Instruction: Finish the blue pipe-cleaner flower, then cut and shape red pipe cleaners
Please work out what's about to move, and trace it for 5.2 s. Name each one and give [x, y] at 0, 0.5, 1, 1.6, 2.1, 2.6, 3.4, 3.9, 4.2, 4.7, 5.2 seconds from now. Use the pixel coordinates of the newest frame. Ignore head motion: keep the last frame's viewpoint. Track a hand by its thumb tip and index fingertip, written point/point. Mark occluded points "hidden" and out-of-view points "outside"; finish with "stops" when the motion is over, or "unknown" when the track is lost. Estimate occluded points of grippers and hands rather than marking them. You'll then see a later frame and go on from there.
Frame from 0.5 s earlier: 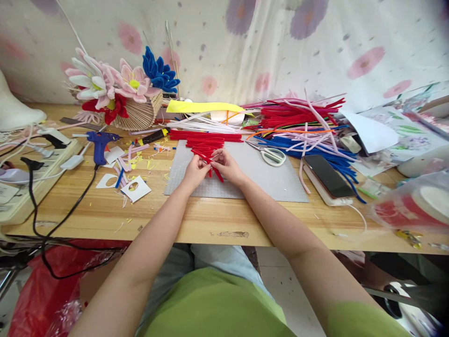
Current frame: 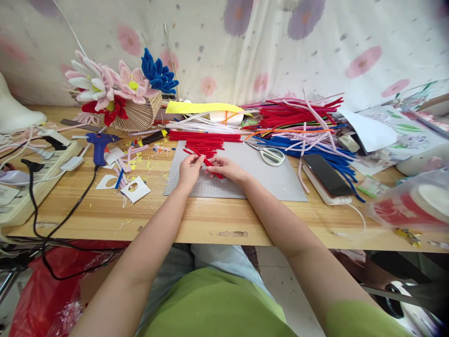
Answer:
left hand: [206, 155]/[204, 158] [203, 154]/[200, 154] [199, 152]/[195, 153] [203, 157]/[200, 157] [200, 153]/[194, 156] [207, 160]/[198, 154] [204, 158]/[199, 155] [200, 154]/[197, 155] [200, 154]/[196, 155] [208, 164]/[200, 161] [209, 163]/[199, 149]
right hand: [206, 168]/[208, 165] [208, 163]/[211, 171] [208, 164]/[211, 171] [201, 173]/[204, 172] [206, 169]/[207, 172] [210, 171]/[211, 173] [208, 169]/[209, 171] [208, 169]/[210, 173] [209, 170]/[212, 173] [210, 174]/[216, 176] [205, 169]/[210, 172]

